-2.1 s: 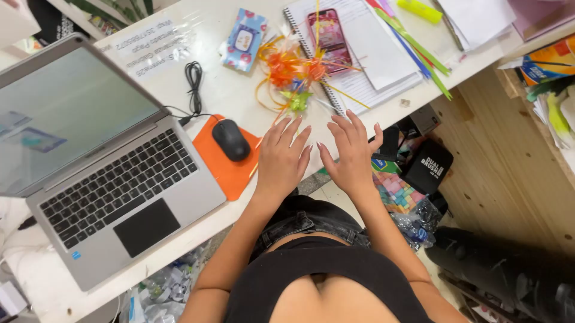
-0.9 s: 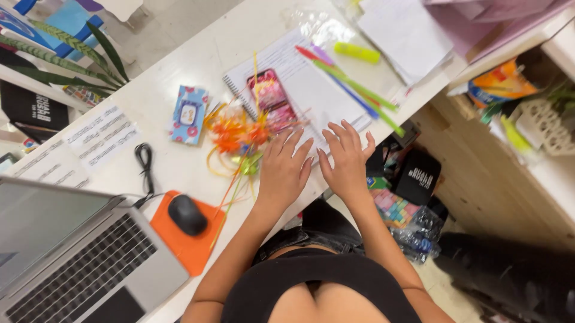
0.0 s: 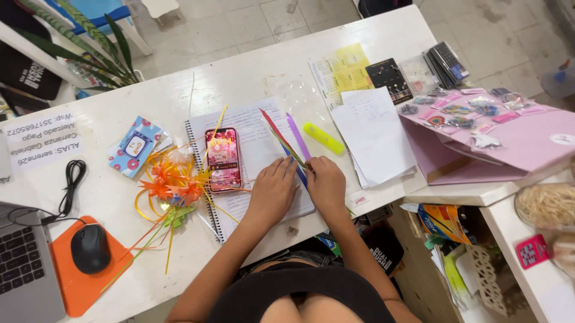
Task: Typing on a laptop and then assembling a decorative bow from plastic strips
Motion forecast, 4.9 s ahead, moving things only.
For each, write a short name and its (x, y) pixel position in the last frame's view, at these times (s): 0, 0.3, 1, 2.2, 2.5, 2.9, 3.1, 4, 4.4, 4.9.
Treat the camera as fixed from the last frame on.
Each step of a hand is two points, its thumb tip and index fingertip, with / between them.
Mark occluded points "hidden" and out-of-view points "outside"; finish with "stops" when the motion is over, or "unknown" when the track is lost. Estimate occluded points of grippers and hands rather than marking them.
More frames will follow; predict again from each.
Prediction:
green pull-bow ribbon: (292, 153) (275, 149) (175, 178) (196, 168) (203, 165) (199, 168) (203, 163) (203, 155) (211, 156) (210, 158)
red pull-bow ribbon: (279, 135) (277, 149) stops
green pull-bow ribbon: (305, 168) (294, 175) stops
left hand: (296, 185)/(296, 163) (271, 178)/(266, 162) (127, 205)/(136, 205) (68, 248)/(57, 227) (35, 227)/(18, 203) (55, 208)/(34, 178) (65, 193)/(40, 162) (69, 171)/(49, 175) (48, 181)/(60, 155) (56, 170)/(57, 162)
right hand: (308, 171)/(307, 166) (288, 167)/(287, 164) (184, 228)/(176, 226) (117, 218)/(117, 215) (97, 200)/(119, 200) (89, 180)/(128, 186) (108, 159)/(131, 180) (103, 172)/(104, 174) (107, 168)/(105, 168) (105, 163)/(106, 145)

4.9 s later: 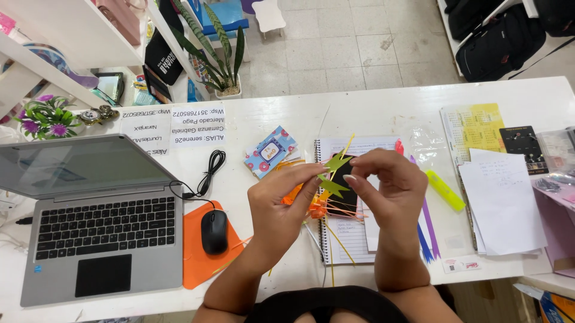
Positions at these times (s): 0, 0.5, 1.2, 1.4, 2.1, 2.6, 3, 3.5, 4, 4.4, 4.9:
green pull-bow ribbon: (331, 176) (336, 185) (316, 196) (304, 178) (323, 191) (303, 184) (303, 182) (306, 167) (311, 165) (307, 160) (317, 154)
left hand: (320, 174)/(325, 168) (333, 178)/(338, 179) (318, 183)/(319, 184) (309, 167)/(310, 169) (333, 183)/(334, 182) (312, 171)/(307, 182) (312, 173)/(312, 175) (319, 158)/(321, 157) (324, 154)/(326, 153) (314, 148)/(319, 151) (320, 149)/(319, 146)
right hand: (347, 176)/(353, 161) (336, 166)/(340, 168) (420, 142)/(383, 117) (319, 170)/(309, 151) (354, 141)/(353, 147) (343, 141)/(324, 130) (313, 166)/(311, 164) (329, 153)/(328, 154) (336, 147)/(331, 148) (337, 147)/(331, 142) (330, 154)/(317, 143)

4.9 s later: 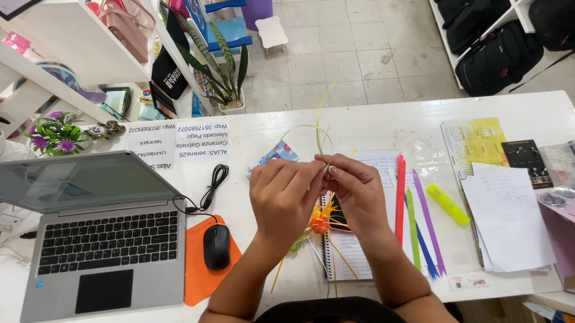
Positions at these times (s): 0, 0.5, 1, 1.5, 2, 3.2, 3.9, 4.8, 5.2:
green pull-bow ribbon: (321, 170) (295, 177) (298, 176) (326, 167) (330, 168) (318, 182) (319, 189) (326, 185) (307, 219)
left hand: (323, 167)/(323, 164) (306, 160)/(306, 160) (302, 159)/(304, 159) (332, 168)/(336, 166) (323, 171)/(337, 168) (325, 178)/(326, 176) (319, 189)/(332, 187) (282, 164)/(291, 169) (269, 184)/(279, 186)
right hand: (333, 170)/(320, 159) (324, 183)/(323, 156) (333, 174)/(332, 163) (334, 158)/(318, 162) (345, 164)/(320, 166) (334, 169)/(340, 169) (328, 188)/(325, 199) (329, 175)/(330, 176) (316, 216)/(316, 217)

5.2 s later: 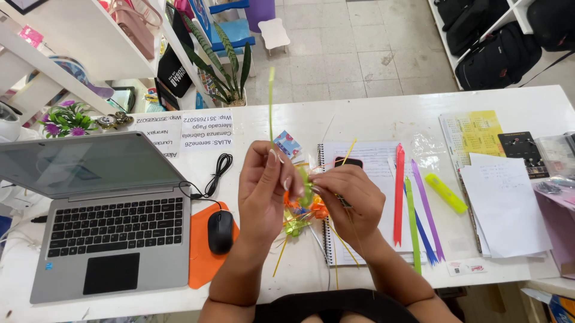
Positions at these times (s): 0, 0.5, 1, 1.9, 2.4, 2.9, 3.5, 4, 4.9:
green pull-bow ribbon: (306, 187) (351, 198) (353, 218) (348, 231) (332, 221) (340, 215) (313, 200) (271, 181) (274, 194)
left hand: (271, 153)/(280, 156) (294, 171)/(297, 174) (345, 204)/(326, 174) (367, 266)/(367, 258) (339, 240)/(324, 246) (344, 228)/(332, 227) (330, 223)/(326, 212) (279, 193)/(276, 186) (278, 213)/(266, 193)
right hand: (314, 184)/(314, 184) (393, 193)/(390, 198) (376, 217)/(375, 223) (374, 219)/(373, 222) (347, 231)/(334, 232) (366, 219)/(364, 221) (349, 220)/(346, 223) (325, 226)/(319, 235) (308, 243)/(303, 231)

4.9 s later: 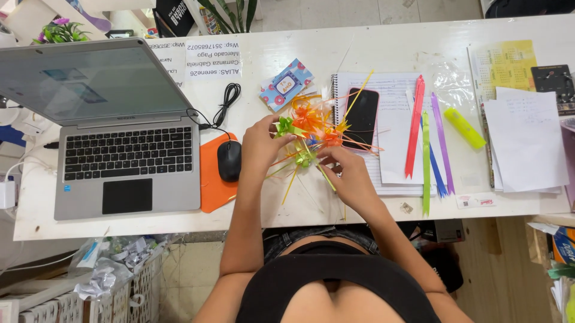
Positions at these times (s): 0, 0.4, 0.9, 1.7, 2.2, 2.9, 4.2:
red pull-bow ribbon: (414, 127) (414, 127) (414, 127) (406, 109) (403, 126) (405, 133) (261, 105)
red pull-bow ribbon: hidden hidden hidden (406, 104) (379, 112) stops
left hand: (291, 138)/(279, 119) (288, 136)/(278, 113) (394, 167)/(407, 153) (403, 156)/(402, 144) (404, 152)/(409, 137) (379, 135)/(389, 123) (258, 108)/(260, 108)
right hand: (322, 167)/(317, 155) (344, 153)/(336, 141) (403, 164)/(417, 147) (416, 150)/(428, 138) (411, 147)/(418, 148) (393, 135)/(391, 131) (284, 100)/(266, 98)

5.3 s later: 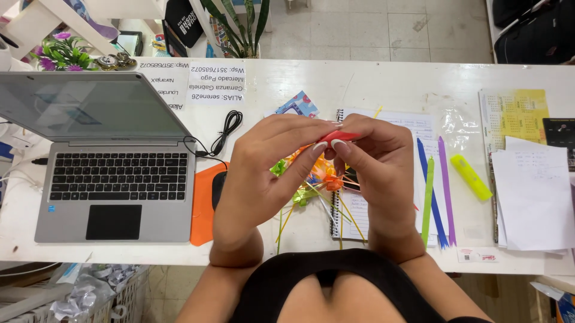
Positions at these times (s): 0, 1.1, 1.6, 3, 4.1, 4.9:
red pull-bow ribbon: (334, 137) (351, 128) (350, 132) (328, 119) (363, 166) (352, 157)
left hand: (323, 146)/(338, 131) (339, 132)/(348, 122) (336, 136)/(350, 124) (338, 134)/(344, 128) (378, 166)/(373, 168) (364, 155)/(367, 151)
right hand: (335, 143)/(333, 145) (350, 132)/(332, 140) (346, 140)/(334, 142) (342, 146)/(330, 159) (409, 124)/(410, 124) (382, 117)/(388, 118)

